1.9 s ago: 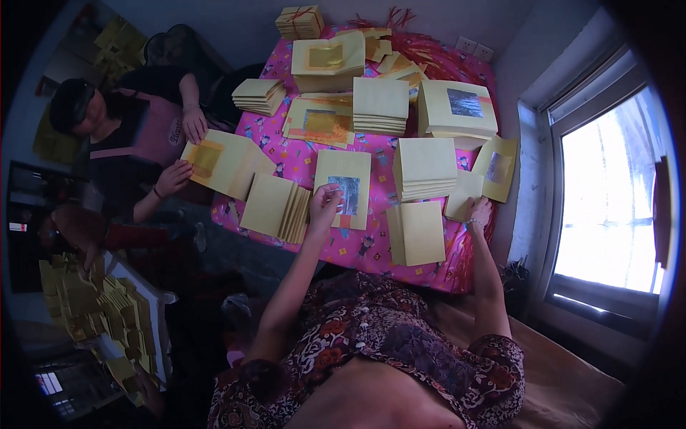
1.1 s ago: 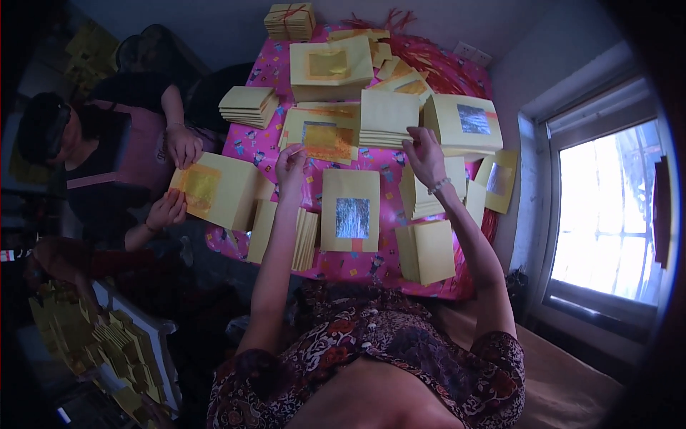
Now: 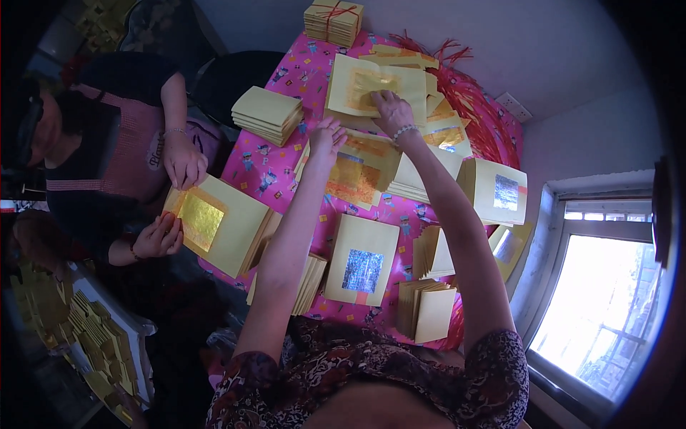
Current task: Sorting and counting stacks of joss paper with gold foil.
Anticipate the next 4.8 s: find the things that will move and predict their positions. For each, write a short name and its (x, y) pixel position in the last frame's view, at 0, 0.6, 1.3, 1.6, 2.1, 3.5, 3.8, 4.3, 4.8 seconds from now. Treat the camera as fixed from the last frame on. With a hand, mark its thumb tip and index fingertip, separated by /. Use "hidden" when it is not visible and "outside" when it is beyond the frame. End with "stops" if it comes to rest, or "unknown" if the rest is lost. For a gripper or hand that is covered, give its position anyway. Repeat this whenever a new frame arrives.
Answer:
stack of yellow joss paper with gold foil: (375, 89) (377, 85) (379, 82) (384, 82) (381, 81) (378, 277) (386, 276) (401, 297) (386, 277)
left hand: (333, 124)/(329, 117) (338, 120)/(334, 111) (349, 110)/(343, 102) (370, 90)/(363, 89) (356, 85)/(352, 82) (335, 256)/(340, 237) (347, 269)/(344, 243) (371, 309)/(373, 290) (317, 287)/(333, 251)
right hand: (375, 117)/(377, 98) (376, 112)/(375, 94) (377, 108)/(377, 91) (381, 109)/(381, 93) (380, 110)/(389, 85) (398, 293)/(407, 272) (405, 291)/(405, 265) (409, 290)/(402, 262) (423, 238)/(420, 237)

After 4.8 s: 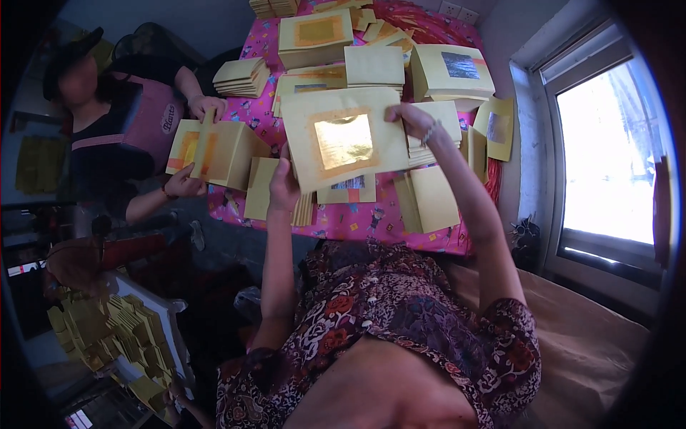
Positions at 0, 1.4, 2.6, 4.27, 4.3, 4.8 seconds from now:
stack of yellow joss paper with gold foil: (344, 138) (352, 167) (354, 167) (355, 137) (354, 138) (350, 143)
left hand: (283, 159)/(298, 138) (346, 199)/(350, 193) (342, 198)/(340, 191) (334, 161)/(326, 157) (335, 162)/(326, 159) (337, 170)/(319, 169)
right hand: (387, 119)/(384, 119) (372, 190)/(387, 176) (374, 189)/(379, 187) (370, 156)/(377, 149) (370, 158)/(377, 152) (370, 164)/(378, 158)

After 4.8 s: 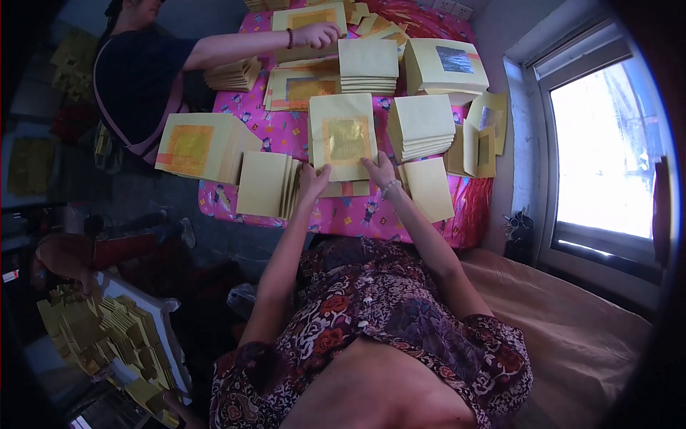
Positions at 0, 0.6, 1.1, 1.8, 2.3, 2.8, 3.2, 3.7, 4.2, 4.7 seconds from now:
left hand: (329, 165)/(312, 164) (332, 163)/(309, 161) (331, 164)/(307, 159) (341, 177)/(325, 144) (344, 187)/(329, 134) (347, 186)/(338, 137) (350, 183)/(333, 135) (329, 147)/(312, 140) (332, 150)/(309, 140) (329, 144)/(305, 121)
right hand: (363, 159)/(371, 153) (360, 161)/(370, 158) (361, 161)/(369, 158) (370, 149)/(382, 126) (358, 121)/(367, 100) (339, 113)/(342, 98) (347, 111)/(359, 90) (356, 141)/(373, 136) (355, 144)/(370, 139) (385, 109)/(388, 89)

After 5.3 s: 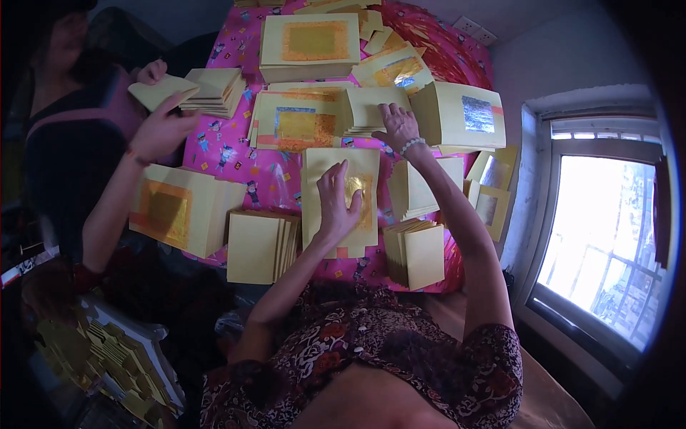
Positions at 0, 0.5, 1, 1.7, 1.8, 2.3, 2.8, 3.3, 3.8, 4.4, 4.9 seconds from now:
bunch of folded yellow joss paper bundles: (375, 108) (374, 108) (380, 100) (424, 211) (400, 237) (346, 231) (339, 246) (336, 240) (346, 229) (489, 253) (504, 278)
left hand: (357, 192)/(344, 161) (363, 190)/(356, 161) (360, 205)/(354, 180) (357, 192)/(391, 190) (355, 199)/(387, 190) (315, 199)/(337, 184) (305, 198)/(323, 186) (284, 199)/(300, 186) (289, 187)/(305, 175) (459, 209)/(445, 187) (479, 225)/(482, 224)
right hand: (377, 133)/(384, 109) (376, 134)/(381, 117) (380, 108)/(383, 104) (407, 214)/(413, 194) (394, 237)/(406, 216) (387, 289)/(392, 241) (376, 261)/(377, 251) (378, 260)/(384, 252) (383, 268)/(395, 242) (460, 261)/(475, 248) (472, 284)/(485, 279)

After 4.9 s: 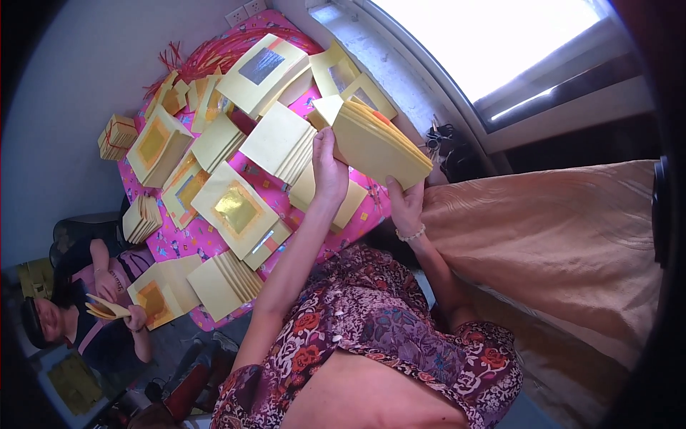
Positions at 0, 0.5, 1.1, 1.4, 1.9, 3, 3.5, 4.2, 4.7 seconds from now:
bunch of folded yellow joss paper bundles: (377, 144) (329, 160) (308, 168) (311, 167) (254, 199) (225, 266) (235, 239) (236, 220) (231, 214)
folded joss paper bundle with silver foil: hidden hidden (316, 150) (319, 148) (261, 173) (213, 225) (299, 140) (392, 168) (392, 171)
left hand: (324, 129)/(334, 125) (291, 150)/(328, 143) (284, 163)/(287, 146) (275, 161)/(286, 145) (234, 198)/(242, 179) (206, 243)/(202, 224) (224, 209)/(223, 193) (222, 202)/(226, 188) (223, 195)/(225, 194)
right hand: (392, 177)/(403, 160) (350, 200)/(360, 170) (346, 189)/(344, 173) (351, 183)/(348, 173) (297, 200)/(292, 186) (230, 203)/(223, 197) (341, 134)/(336, 127) (411, 191)/(406, 179) (290, 210)/(278, 170)

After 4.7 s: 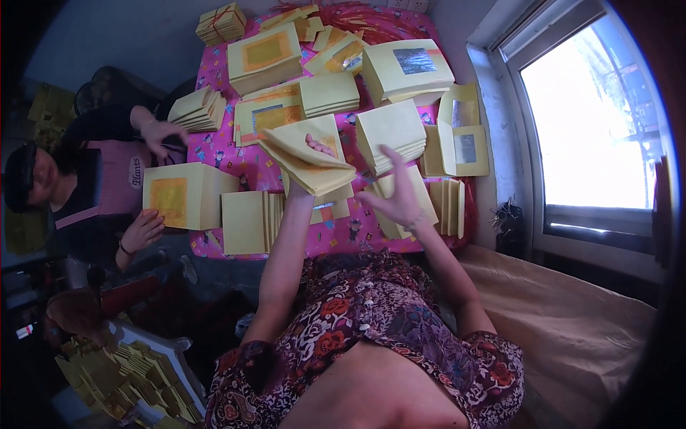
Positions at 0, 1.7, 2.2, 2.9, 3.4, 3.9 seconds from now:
bunch of folded yellow joss paper bundles: (308, 159) (331, 93) (334, 93) (327, 91) (341, 90) (341, 90)
left hand: (303, 138)/(309, 138) (311, 107)/(301, 105) (317, 111)/(313, 113) (298, 107)/(282, 98) (315, 132)/(307, 112) (431, 227)/(442, 213)
right hand: (370, 189)/(385, 151) (350, 90)/(363, 84) (349, 95)/(365, 92) (341, 97)/(360, 85) (466, 189)/(463, 194) (460, 164)/(453, 162)

